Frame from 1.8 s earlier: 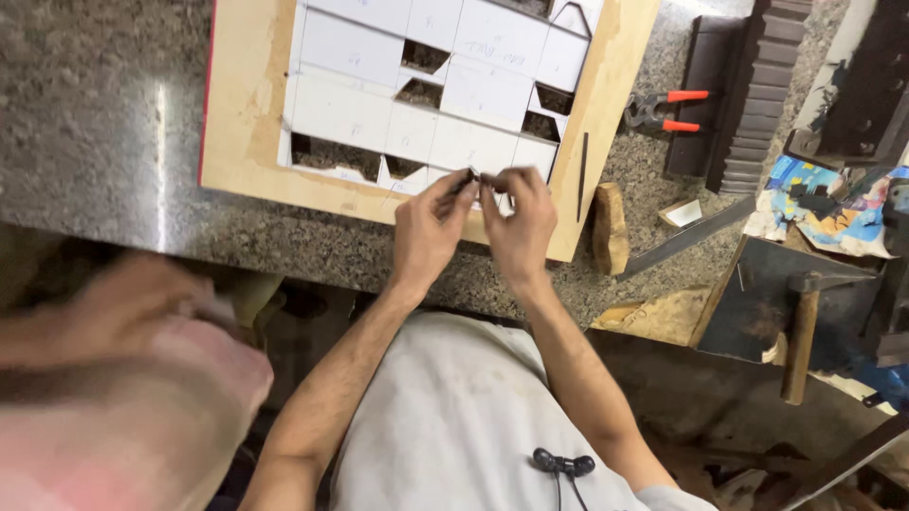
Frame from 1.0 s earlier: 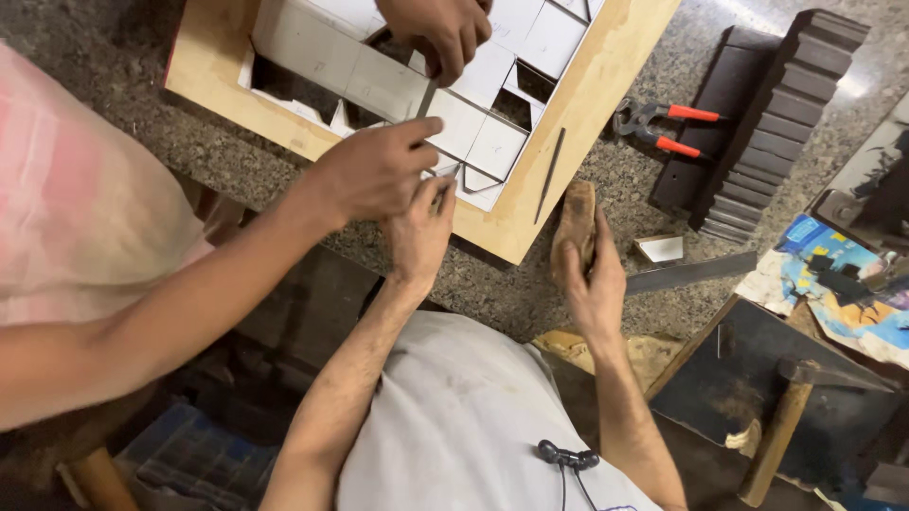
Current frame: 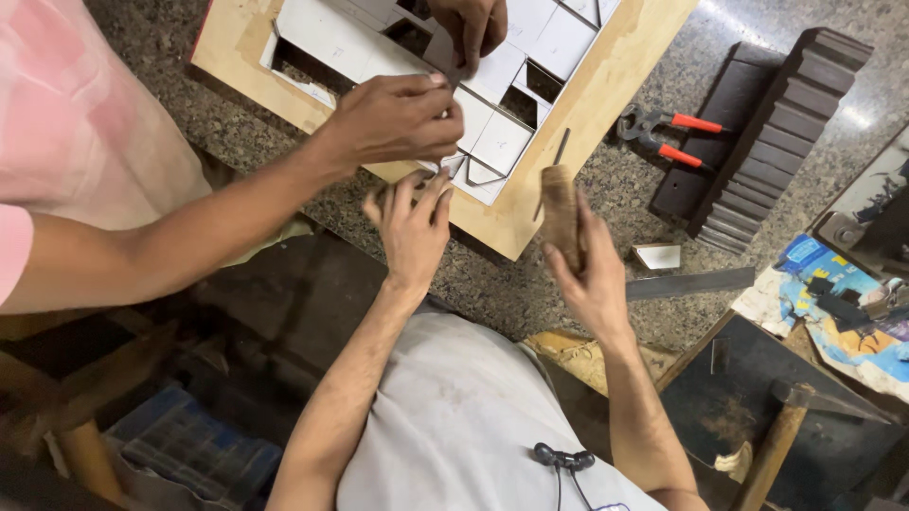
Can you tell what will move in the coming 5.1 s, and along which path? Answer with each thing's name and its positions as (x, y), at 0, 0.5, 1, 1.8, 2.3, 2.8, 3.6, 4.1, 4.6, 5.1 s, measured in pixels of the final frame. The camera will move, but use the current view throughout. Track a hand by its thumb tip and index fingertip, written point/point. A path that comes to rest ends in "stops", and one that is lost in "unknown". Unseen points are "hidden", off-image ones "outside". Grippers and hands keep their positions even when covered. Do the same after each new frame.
worn brown wooden block: (561, 217) (484, 209) (481, 194) (618, 227) (584, 232) (593, 214) stops
bent steel rule strip: (438, 170) (413, 148) stops
left hand: (448, 196)/(445, 175) (397, 229)/(396, 221) (405, 237)/(405, 226) (461, 188)/(462, 170) outside outside outside outside outside outside
right hand: (546, 253)/(582, 200) (489, 229)/(486, 193) (484, 230)/(478, 198) (631, 258)/(643, 236) (575, 238)/(604, 218) (475, 211)/(497, 202) outside unknown

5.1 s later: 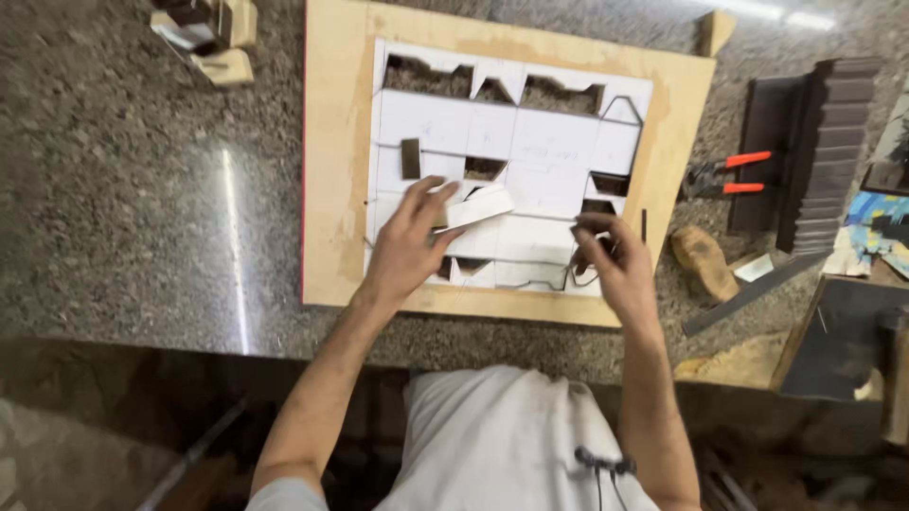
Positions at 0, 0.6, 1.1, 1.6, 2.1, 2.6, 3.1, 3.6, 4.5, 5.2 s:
worn brown wooden block: (704, 264) (704, 264) (704, 264) (704, 264) (704, 264) (704, 264) (704, 264) (704, 264) (759, 269) (515, 383)
white-topped plywood cutout piece: (476, 209) (421, 266) (458, 288) (438, 276) (447, 278) (442, 275) (438, 283) (441, 265) stops
short bent steel piece: (584, 255) (537, 236) (563, 224) stops
left hand: (456, 241)/(453, 196) (422, 310)/(392, 281) (502, 387)/(491, 374) (356, 342)/(352, 333) (415, 315)/(415, 299) (425, 326)/(413, 295) (421, 334)/(417, 304) (430, 337)/(428, 302) (449, 291)/(451, 274) (515, 203)/(516, 192)
right hand: (579, 239)/(578, 225) (560, 282)/(561, 261) (490, 344)/(484, 305) (453, 316)/(447, 286) (447, 311)/(445, 295) (466, 318)/(446, 296) (467, 316)/(461, 304) (485, 334)/(477, 313) (746, 304)/(790, 283) (523, 409)/(515, 388)

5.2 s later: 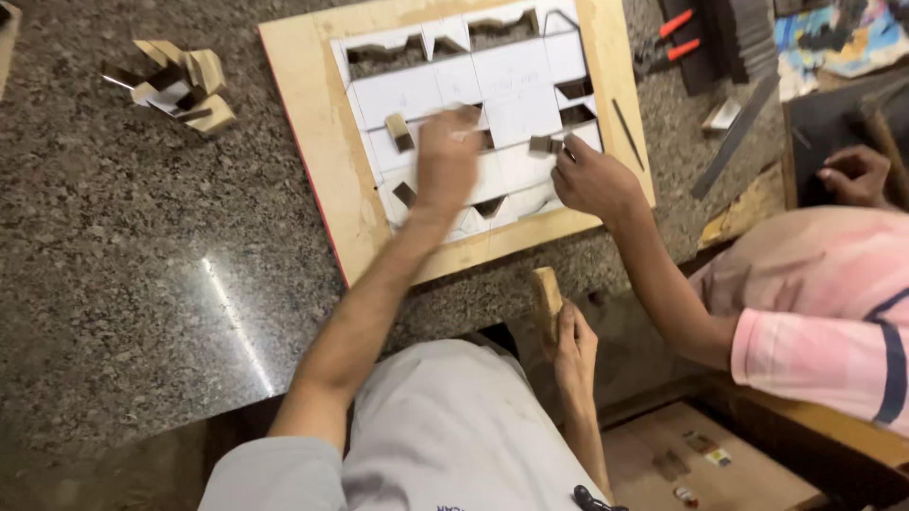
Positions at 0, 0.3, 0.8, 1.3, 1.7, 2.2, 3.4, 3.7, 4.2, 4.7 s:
worn brown wooden block: (548, 305) (519, 298) (507, 301) (511, 293) (475, 267) (455, 253) (436, 253) (450, 287) (498, 280) (505, 286)
long bent steel rule strip: (399, 132) (384, 134) (423, 240) (428, 245) (427, 252) (430, 249) (443, 239) stops
left hand: (481, 133)/(479, 123) (368, 134)/(383, 114) (414, 253)/(414, 244) (407, 252)/(412, 247) (403, 259)/(412, 251) (399, 259)/(409, 249) (361, 264)/(357, 252) (388, 265)/(382, 250) (411, 254)/(395, 237) (403, 257)/(392, 230)
right hand: (569, 310)/(552, 302) (541, 297)/(523, 291) (503, 314)/(496, 295) (496, 319)/(523, 281) (463, 291)/(480, 252) (461, 290)/(462, 252) (444, 293)/(447, 249) (463, 322)/(454, 287) (492, 307)/(506, 265) (496, 305)/(507, 262)

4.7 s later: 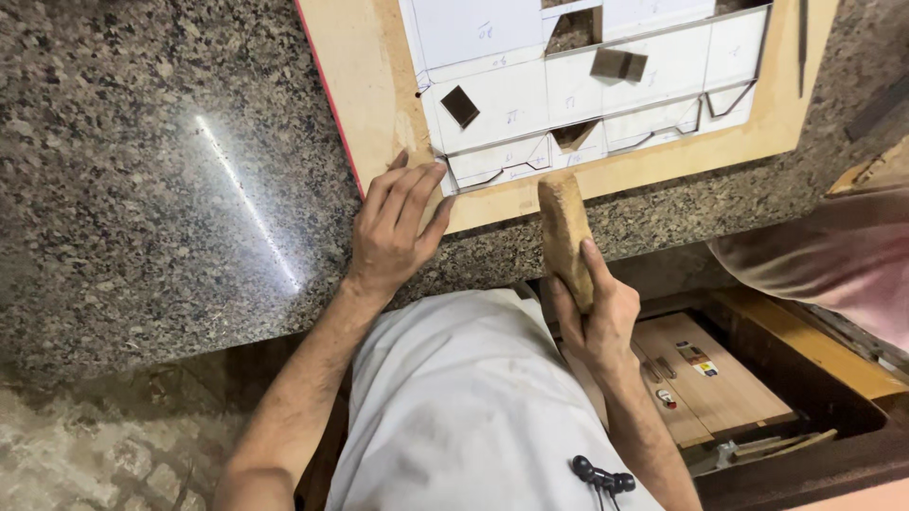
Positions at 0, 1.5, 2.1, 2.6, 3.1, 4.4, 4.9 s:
worn brown wooden block: (567, 238) (577, 246) (592, 252) (592, 240) (605, 237) (578, 163) (592, 146)
left hand: (448, 198)/(439, 164) (413, 159)/(404, 134) (439, 154)/(432, 128) (433, 148)/(424, 120) (435, 146)/(431, 119) (459, 174)/(468, 154) (444, 164)/(449, 144)
right hand: (555, 277)/(590, 240) (560, 277)/(596, 244) (574, 273)/(617, 246) (582, 270)/(623, 238) (606, 262)/(613, 241) (611, 185)/(633, 143) (755, 185)/(759, 174)

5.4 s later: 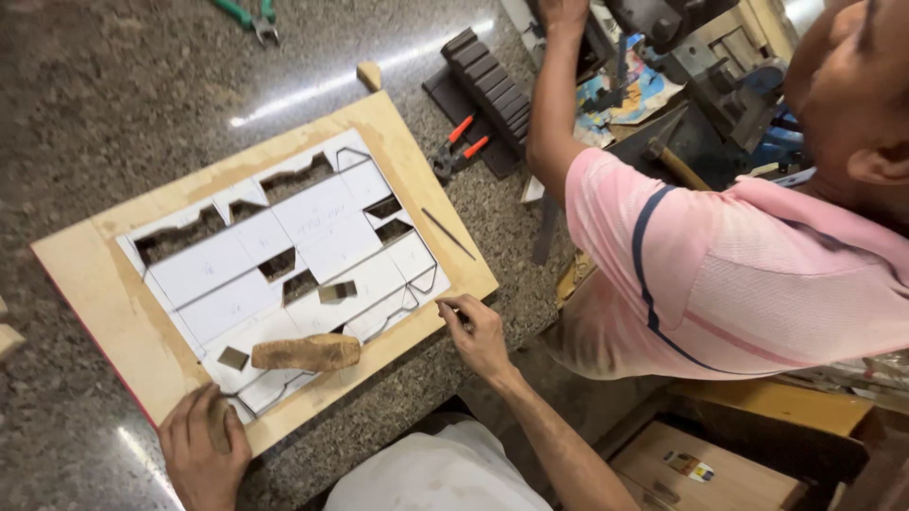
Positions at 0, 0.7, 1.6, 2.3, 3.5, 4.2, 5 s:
left hand: (227, 408)/(213, 390) (223, 402)/(208, 384) (220, 395)/(204, 376) (215, 389)/(198, 372) (227, 381)/(209, 365) (222, 420)/(205, 403) (215, 418)/(199, 399)
right hand: (444, 309)/(442, 301) (446, 303)/(443, 295) (443, 300)/(440, 293) (447, 294)/(444, 287) (452, 290)/(448, 286) (370, 301)/(374, 295) (373, 297)/(394, 294)

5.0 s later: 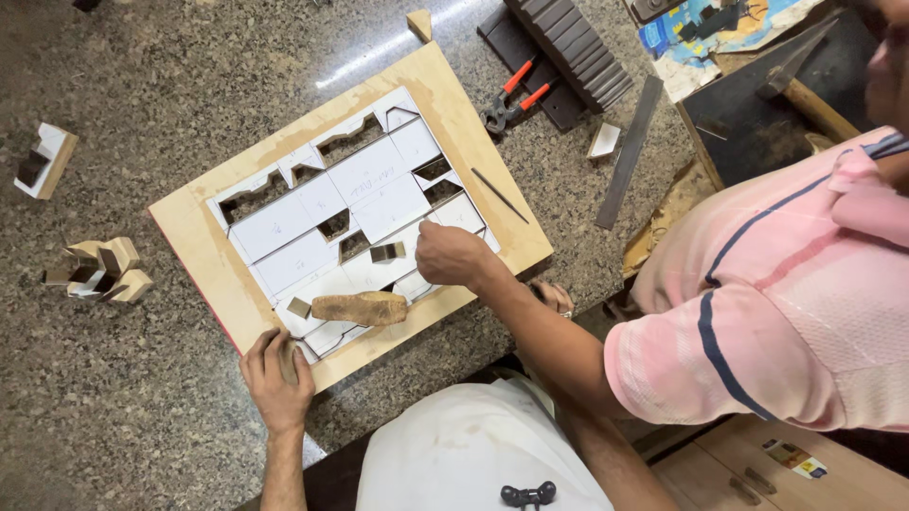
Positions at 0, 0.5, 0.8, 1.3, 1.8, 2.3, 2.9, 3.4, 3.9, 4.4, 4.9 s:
hammer with wooden handle: (815, 108) (815, 108) (815, 108) (815, 108) (815, 108) (815, 108) (815, 108) (570, 261) (373, 383) (303, 409) (287, 415)
left hand: (297, 350)/(284, 333) (305, 336)/(295, 322) (306, 341)/(293, 321) (308, 343)/(291, 324) (307, 351)/(289, 335) (313, 350)/(298, 334) (308, 360)/(289, 347) (305, 371)/(284, 349) (263, 390)/(241, 386) (279, 385)/(241, 377) (280, 381)/(246, 374)
right hand: (438, 260)/(458, 259) (443, 256)/(455, 255) (446, 253)/(455, 249) (442, 251)/(453, 248) (441, 265)/(451, 262) (478, 257)/(482, 252) (775, 154)/(825, 121) (801, 179)/(825, 152) (480, 360)/(440, 349) (421, 385)/(378, 390) (403, 385)/(360, 401)

